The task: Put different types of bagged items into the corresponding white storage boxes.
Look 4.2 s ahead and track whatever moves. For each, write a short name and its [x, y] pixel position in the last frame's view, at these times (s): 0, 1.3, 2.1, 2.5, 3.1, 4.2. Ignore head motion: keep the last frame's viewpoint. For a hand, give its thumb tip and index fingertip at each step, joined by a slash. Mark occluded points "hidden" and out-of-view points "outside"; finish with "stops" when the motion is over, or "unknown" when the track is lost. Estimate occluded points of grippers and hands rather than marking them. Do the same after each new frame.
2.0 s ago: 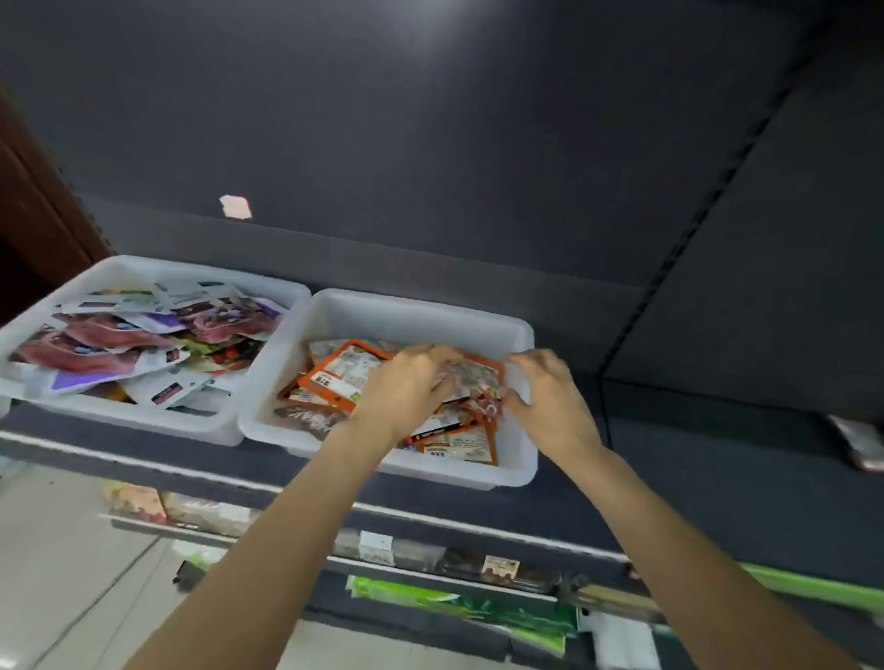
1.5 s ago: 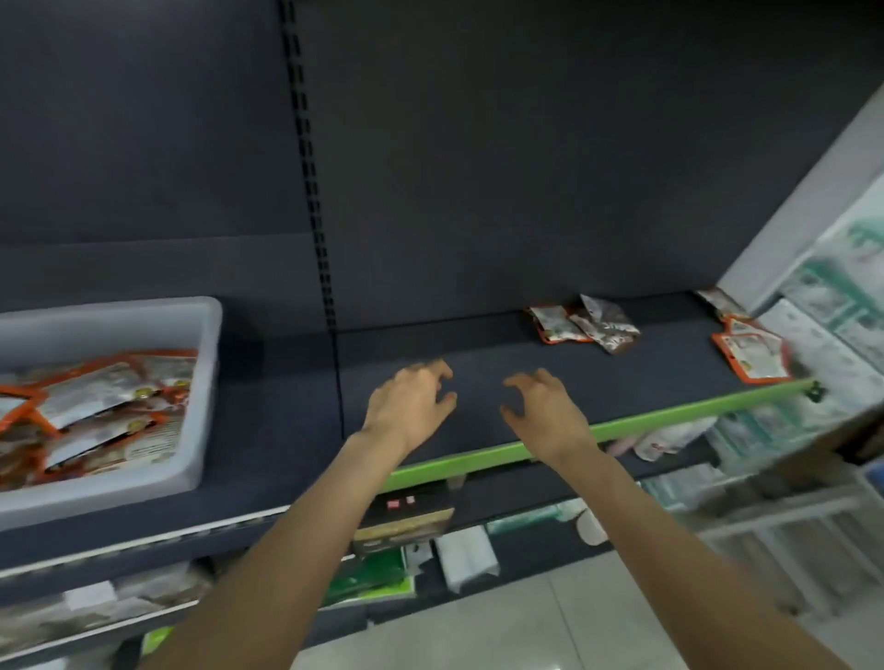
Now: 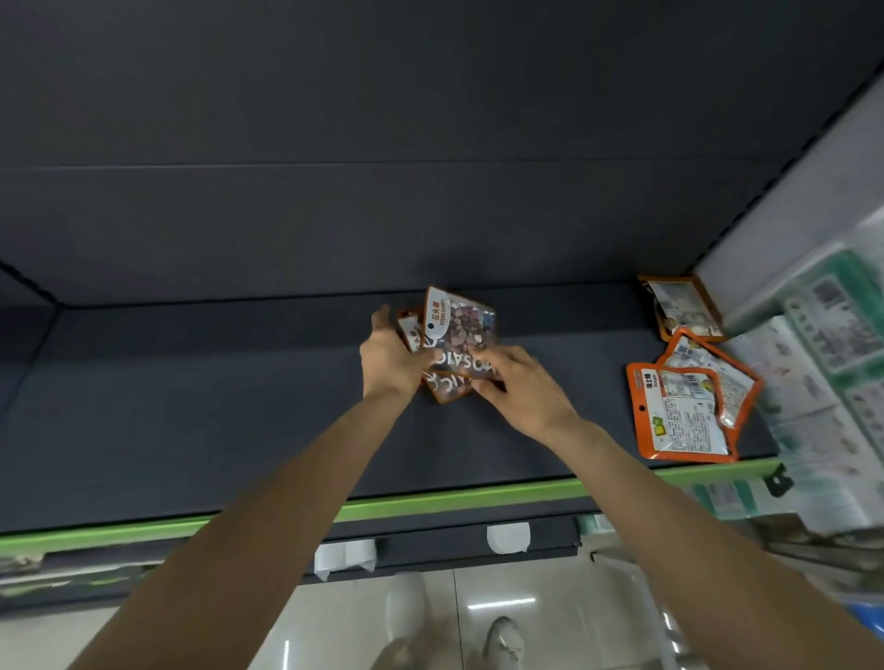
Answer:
bunch of brown Mosaic candy bags: [453, 345] [627, 381] [0, 534] outside outside outside
orange-edged snack bag: [680, 412] [669, 416] [211, 454] outside outside outside
left hand: [437, 349]/[398, 310] [556, 345]/[570, 335] outside/[5, 432] outside outside outside
right hand: [475, 376]/[473, 346] [665, 380]/[672, 371] [187, 394]/[178, 375] outside outside outside

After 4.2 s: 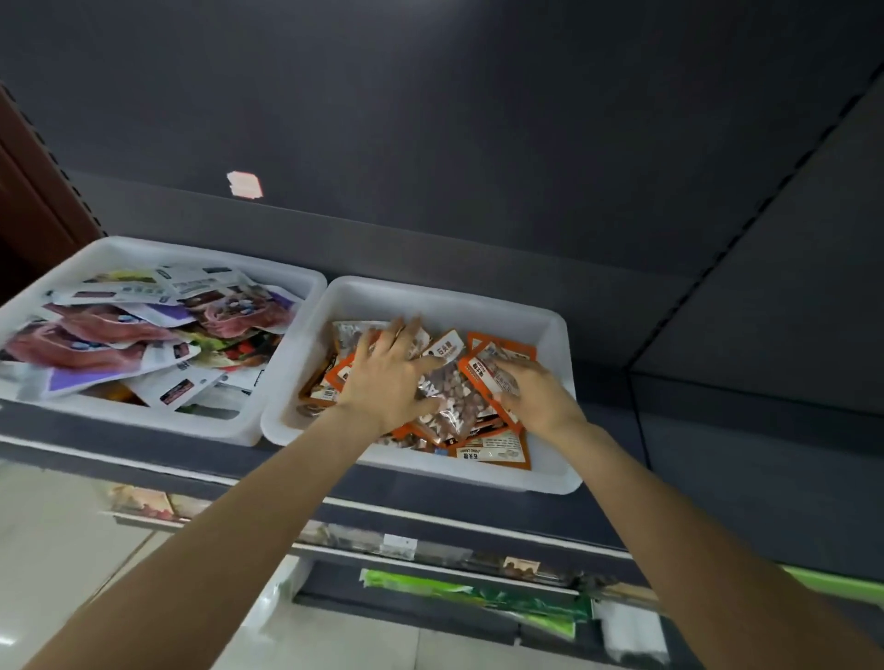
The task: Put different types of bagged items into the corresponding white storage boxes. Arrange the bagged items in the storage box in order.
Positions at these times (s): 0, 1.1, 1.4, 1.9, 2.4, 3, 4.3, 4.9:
orange-edged snack bag: [495, 380] hidden hidden hidden hidden hidden [528, 401] [528, 401]
orange-edged snack bag: outside outside outside outside outside outside outside [832, 525]
dark orange snack bag: outside outside outside outside outside outside outside [744, 518]
left hand: [444, 394]/[449, 347] outside outside outside outside outside outside [694, 497]/[695, 442]
right hand: [495, 391]/[487, 350] outside outside outside outside outside outside [792, 454]/[777, 459]

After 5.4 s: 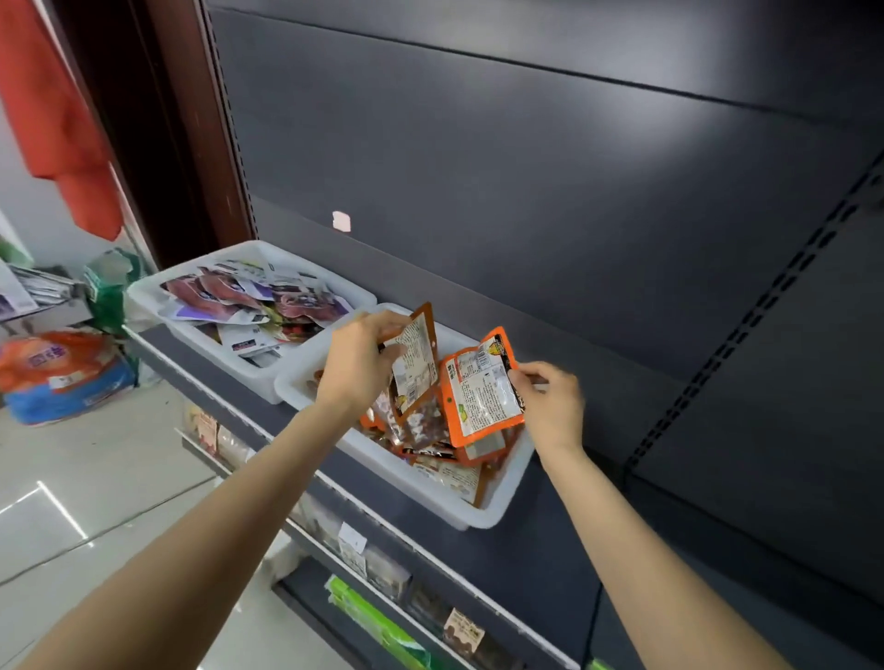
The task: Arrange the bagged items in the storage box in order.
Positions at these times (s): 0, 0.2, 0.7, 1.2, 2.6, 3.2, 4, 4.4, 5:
bunch of brown Mosaic candy bags: [414, 426] [414, 426] [414, 426] [414, 426] [395, 392] [403, 384] stops
orange-edged snack bag: [482, 388] [452, 384] [436, 380] [448, 376] [448, 376] hidden hidden hidden hidden
dark orange snack bag: [413, 361] [381, 338] [369, 332] hidden hidden hidden hidden hidden hidden
colorful candy bag: hidden hidden hidden [502, 382] [508, 381] [510, 379] [506, 386] [494, 401] [526, 409]
colorful candy bag: hidden hidden hidden hidden hidden [457, 367] [480, 378] [493, 372] [519, 381]
left hand: [399, 343]/[407, 319] [372, 324]/[380, 300] [402, 374]/[417, 360] [444, 395]/[468, 377] [438, 415]/[456, 400] [465, 340]/[468, 347] [466, 372]/[481, 354] [468, 373]/[486, 349] [462, 388]/[471, 385]
right hand: [515, 370]/[510, 367] [487, 378]/[490, 361] [455, 409]/[474, 377] [525, 382]/[521, 378] [541, 374]/[544, 373] [538, 379]/[536, 382] [518, 381]/[520, 376] [506, 386]/[515, 387] [552, 391]/[554, 404]

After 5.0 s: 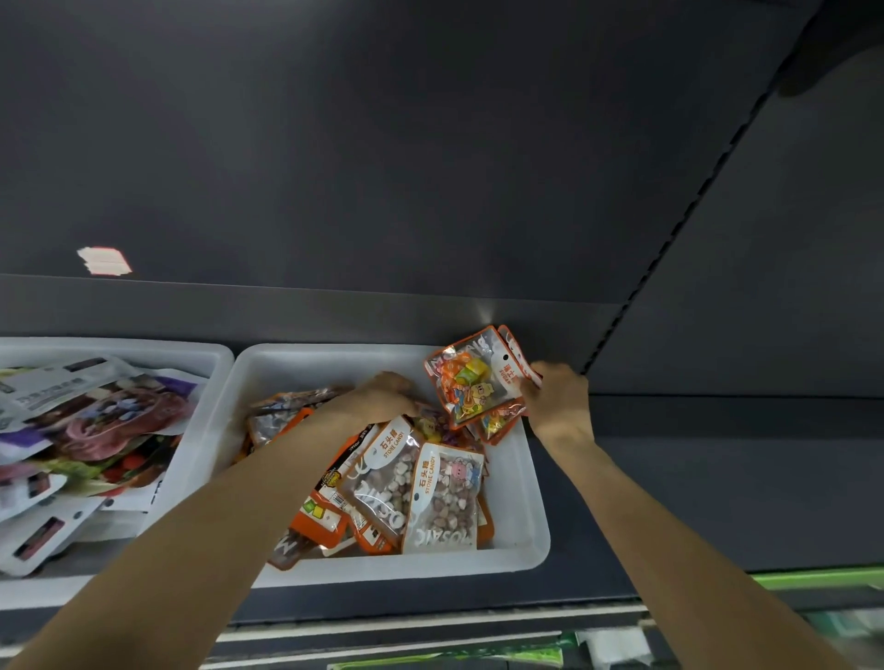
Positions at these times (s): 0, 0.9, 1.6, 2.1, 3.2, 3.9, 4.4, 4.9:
orange-edged snack bag: [327, 497] [327, 497] [327, 497] [327, 497] [327, 497] [254, 476] [209, 463] [182, 444]
bunch of brown Mosaic candy bags: [416, 489] [416, 489] [416, 489] [416, 489] [411, 506] [353, 475] [311, 453] [285, 421]
colorful candy bag: [500, 401] [490, 401] [463, 371] [456, 375] [447, 370] stops
colorful candy bag: [477, 374] [477, 378] [467, 384] [462, 388] [446, 387] stops
colorful candy bag: hidden [421, 397] [460, 403] [467, 419] [450, 409] [439, 423] [443, 427] [428, 442]
left hand: [415, 411]/[417, 399] [406, 375]/[393, 355] [477, 422]/[467, 367] [442, 395]/[442, 331] [418, 493]/[412, 422] unknown
right hand: [521, 371]/[525, 382] [520, 362]/[516, 359] [492, 381]/[493, 405] [490, 384]/[483, 386] [464, 440]/[462, 375] [469, 444]/[431, 377] [473, 449]/[433, 383] [466, 438]/[425, 382]

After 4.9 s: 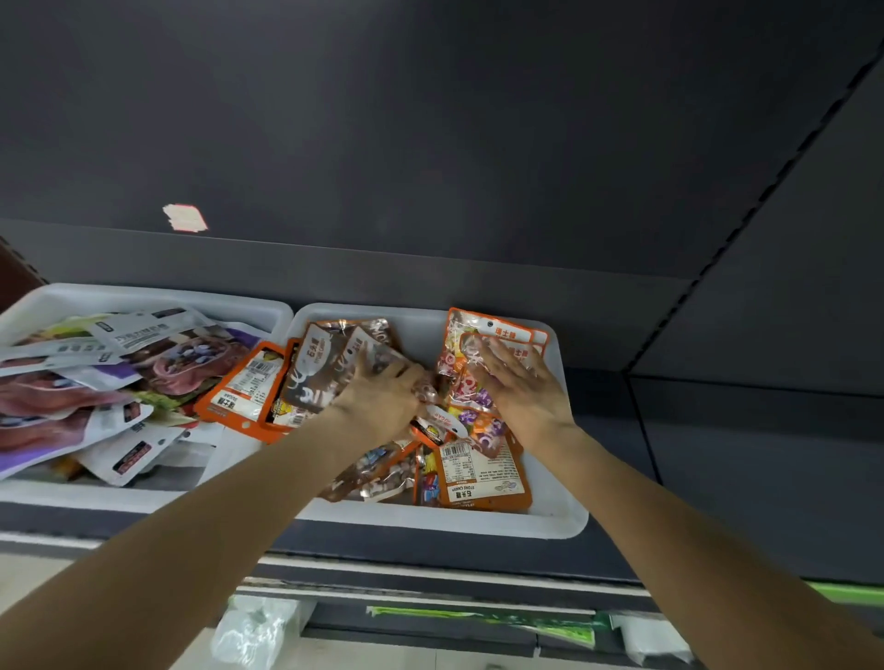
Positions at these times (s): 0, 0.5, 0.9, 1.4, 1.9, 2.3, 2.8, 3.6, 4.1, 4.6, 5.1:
bunch of brown Mosaic candy bags: [336, 367] [321, 370] [304, 384] [255, 398] [255, 398] [255, 398] [255, 398] [255, 398] [250, 368] [292, 369] [292, 369]
colorful candy bag: [471, 407] [452, 425] [446, 402] [476, 390] [467, 389] [477, 387] [475, 387] [474, 387] [474, 387] [477, 384] [481, 378]
colorful candy bag: hidden hidden hidden [352, 376] [383, 403] [393, 396] [388, 385] [373, 385] [367, 392] [355, 401] [366, 406]
dark orange snack bag: [482, 472] [482, 472] [482, 472] [482, 472] [482, 472] [482, 472] [482, 472] [482, 472] [482, 472] [482, 472] [488, 491]
left hand: [409, 423]/[432, 399] [408, 431]/[428, 364] [367, 388]/[387, 354] [320, 357]/[348, 322] [385, 393]/[353, 382] [375, 418]/[420, 391] [394, 435]/[420, 411] [379, 446]/[391, 422] [345, 379]/[343, 340] [379, 412]/[389, 378] [371, 447]/[388, 376]
right hand: [509, 408]/[472, 350] [449, 464]/[445, 394] [467, 394]/[468, 390] [343, 372]/[362, 365] [468, 406]/[475, 361] [463, 448]/[467, 375] [461, 442]/[466, 376] [445, 442]/[461, 382] [398, 369]/[413, 358] [425, 434]/[461, 377] [445, 464]/[460, 374]

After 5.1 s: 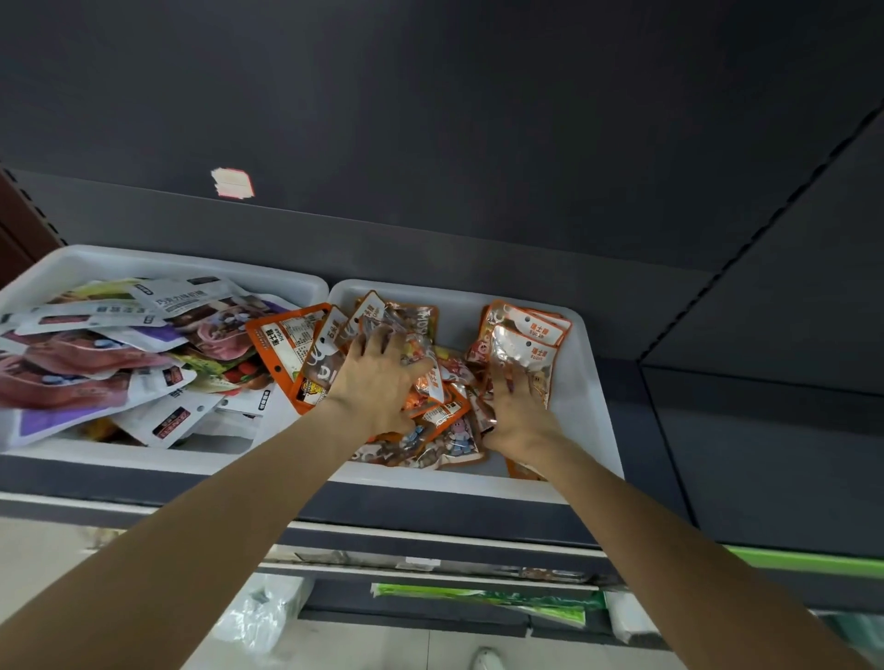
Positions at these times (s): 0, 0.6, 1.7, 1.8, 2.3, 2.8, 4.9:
colorful candy bag: [418, 377] [423, 372] [409, 326] stops
dark orange snack bag: [522, 466] [497, 412] [451, 422] [458, 424] [457, 414] [455, 399] [445, 379]
colorful candy bag: hidden hidden [510, 394] [506, 395] [503, 395] [519, 347] [521, 357]
left hand: [413, 420]/[429, 352] [422, 371]/[435, 344] [421, 407]/[469, 336] [423, 404]/[483, 364] [442, 421]/[455, 367] [433, 404]/[446, 356] [423, 380]/[420, 356]
right hand: [480, 439]/[495, 354] [508, 369]/[512, 378] [504, 384]/[524, 348] [499, 393]/[523, 349] [486, 390]/[534, 340] [522, 315]/[521, 295] [477, 422]/[493, 385]

